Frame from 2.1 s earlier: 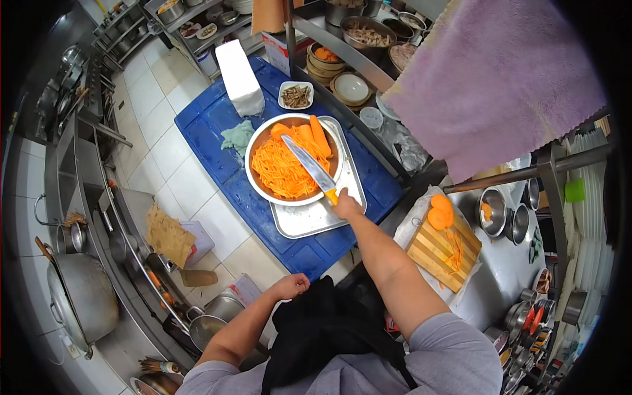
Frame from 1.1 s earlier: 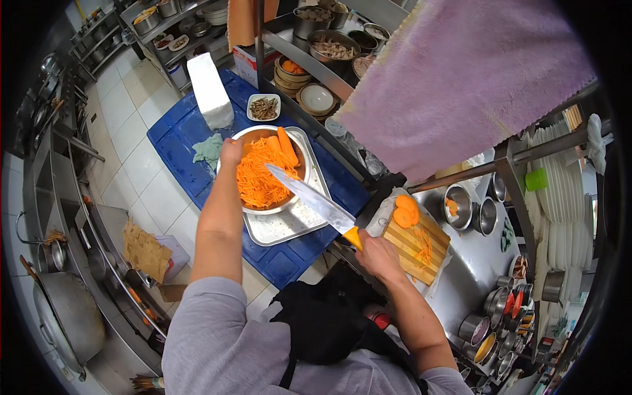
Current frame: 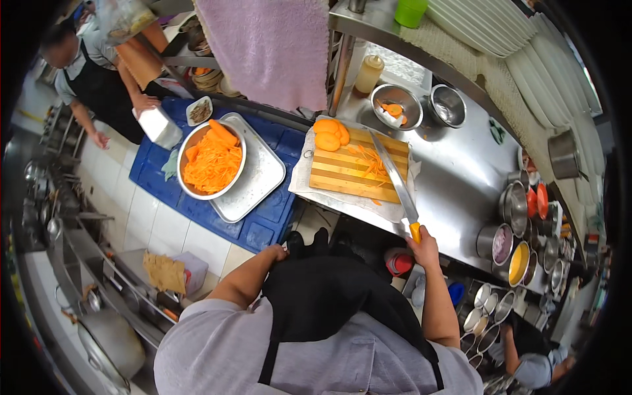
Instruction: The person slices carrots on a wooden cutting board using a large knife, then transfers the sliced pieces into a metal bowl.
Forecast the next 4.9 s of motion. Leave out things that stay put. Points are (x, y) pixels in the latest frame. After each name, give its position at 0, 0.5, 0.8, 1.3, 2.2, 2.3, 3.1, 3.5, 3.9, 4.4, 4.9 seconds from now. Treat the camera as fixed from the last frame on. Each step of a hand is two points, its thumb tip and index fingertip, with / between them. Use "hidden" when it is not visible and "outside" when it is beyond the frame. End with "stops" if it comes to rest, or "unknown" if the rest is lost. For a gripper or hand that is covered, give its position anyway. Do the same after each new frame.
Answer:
stack of carrot slices: (331, 134) (331, 134) (331, 134) (331, 134) (331, 134) (331, 134) (331, 132) (337, 135) (332, 135) (328, 143) (313, 132)
left hand: (289, 251)/(281, 254) (304, 291)/(297, 291) (301, 295)/(299, 294) (254, 301)/(252, 302) (324, 184)/(318, 169) (327, 179)/(320, 164) (339, 142)/(332, 119) (332, 152)/(339, 120) (325, 150)/(338, 126) (326, 158)/(329, 131) (322, 143)/(311, 124)
right hand: (405, 238)/(415, 234) (408, 226)/(417, 219) (407, 225)/(415, 217) (405, 226)/(414, 218) (409, 226)/(419, 223) stops

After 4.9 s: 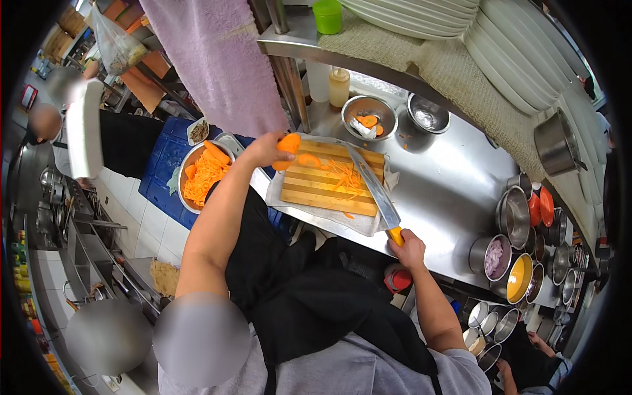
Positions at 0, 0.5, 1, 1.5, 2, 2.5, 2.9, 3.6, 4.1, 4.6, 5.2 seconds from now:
large knife with yellow handle: (378, 193) (378, 192) (380, 193) (382, 192) (382, 192) (376, 193) (350, 198) (363, 205) (360, 206) (360, 206) (365, 202)
stack of carrot slices: (287, 149) (300, 178) (303, 168) (307, 167) (304, 172) (300, 175) (256, 156) (304, 180) (320, 183) stops
left hand: (293, 158)/(285, 142) (295, 184)/(303, 168) (298, 173)/(309, 151) (297, 180)/(313, 154) (297, 184)/(304, 160) (295, 190)/(296, 168) (262, 161)/(256, 148) (300, 181)/(302, 167) (322, 197)/(327, 174) (316, 202)/(330, 185) (312, 187)/(329, 183)
right hand: (391, 241)/(401, 238) (389, 240)/(400, 237) (389, 240)/(399, 238) (387, 239)/(398, 237) (389, 239)/(398, 237) (388, 239)/(398, 236) (361, 245)/(365, 247) (369, 236)/(364, 242) (360, 241)/(369, 233) (360, 234)/(369, 222) (368, 228)/(375, 223)

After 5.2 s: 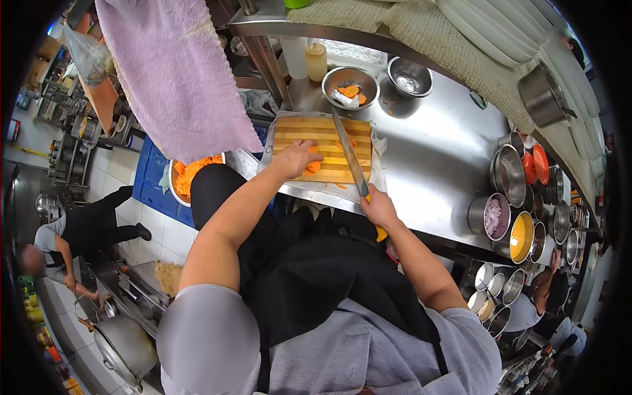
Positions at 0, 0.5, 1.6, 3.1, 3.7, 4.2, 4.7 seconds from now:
large knife with yellow handle: (357, 173) (348, 166) (336, 149) (329, 158) (342, 161) stops
stack of carrot slices: (311, 160) (313, 158) (328, 159) (321, 159) stops
left hand: (302, 164)/(319, 158) (307, 171)/(306, 144) (323, 162)/(327, 155) (315, 162)/(318, 154) (140, 265)/(141, 263) (146, 282)/(148, 280) (166, 264)/(168, 260)
right hand: (363, 198)/(370, 192) (364, 191)/(366, 183) (358, 174)/(357, 165) (351, 182)/(348, 172) stops

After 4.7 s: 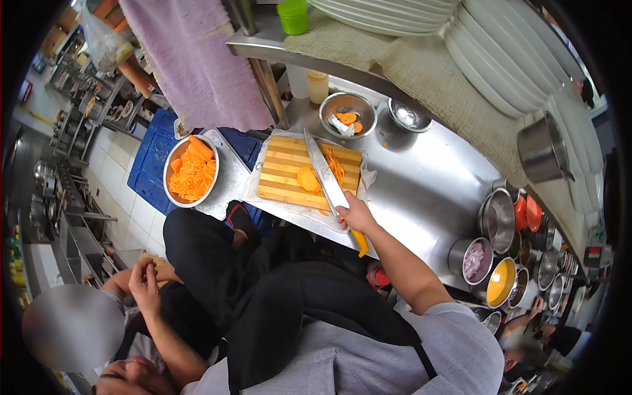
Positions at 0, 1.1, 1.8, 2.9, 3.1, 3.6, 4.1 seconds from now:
large knife with yellow handle: (332, 190) (332, 199) (324, 191) (325, 179) (326, 182) (323, 184) (320, 185)
left hand: (148, 264)/(150, 260) (154, 260)/(150, 254) (277, 194)/(279, 176) (304, 184)/(304, 174) (306, 188)/(307, 181) stops
right hand: (337, 206)/(339, 199) (339, 215)/(344, 199) (336, 212)/(338, 202) (348, 212)/(344, 198) stops

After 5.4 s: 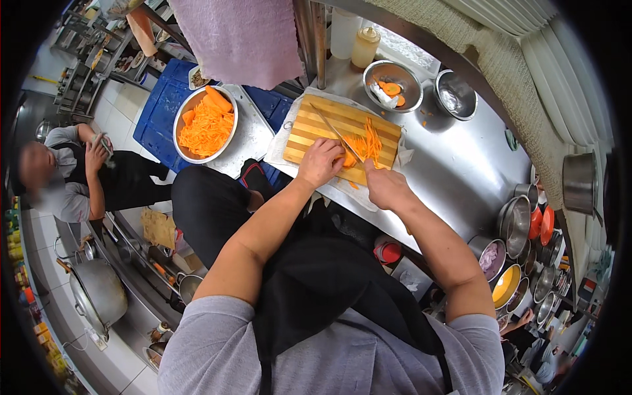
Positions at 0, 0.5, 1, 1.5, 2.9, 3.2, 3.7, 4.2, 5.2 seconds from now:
large knife with yellow handle: (352, 152) (353, 153) (355, 153) (349, 154) (348, 152) (367, 146) (348, 155) (348, 154) (378, 164)
stack of carrot slices: (347, 157) (349, 159) (351, 159) (344, 159) (346, 160) (348, 158) (343, 159) (343, 161) (335, 142)
left hand: (342, 160)/(344, 151) (342, 159)/(344, 151) (343, 158)/(345, 151) (338, 160)/(341, 151) (340, 159)/(340, 155) (341, 156)/(343, 149) (338, 161)/(339, 153) (339, 158)/(341, 151) (365, 158)/(379, 151)
right hand: (377, 186)/(375, 173) (373, 186)/(372, 175) (374, 188)/(373, 175) (368, 186)/(368, 174) (369, 189)/(367, 176) (381, 163)/(377, 149) (370, 186)/(367, 171) (367, 185)/(365, 172) (391, 188)/(396, 172)

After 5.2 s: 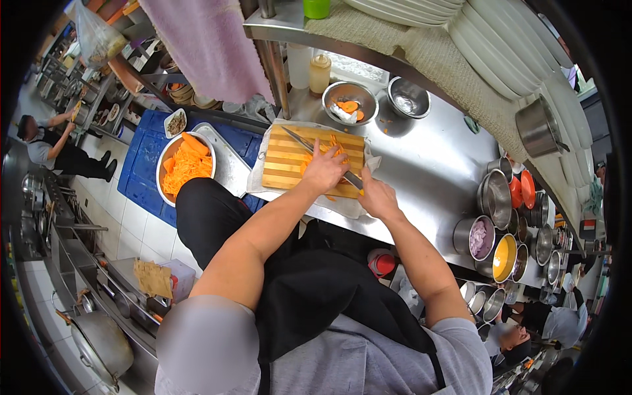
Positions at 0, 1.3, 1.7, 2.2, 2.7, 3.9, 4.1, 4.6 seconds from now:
large knife with yellow handle: (349, 176) (352, 198) (331, 202) (328, 186) (329, 179) (315, 170) stops
stack of carrot slices: (307, 165) (298, 178) (295, 174) (309, 173) stops
left hand: (337, 174)/(348, 164) (292, 179)/(302, 174) (289, 184)/(292, 164) (305, 178)/(307, 166) stops
right hand: (366, 195)/(367, 179) (359, 228)/(362, 213) (347, 225)/(347, 214) (347, 212)/(346, 201) (354, 204)/(350, 193) (340, 197)/(335, 185) stops

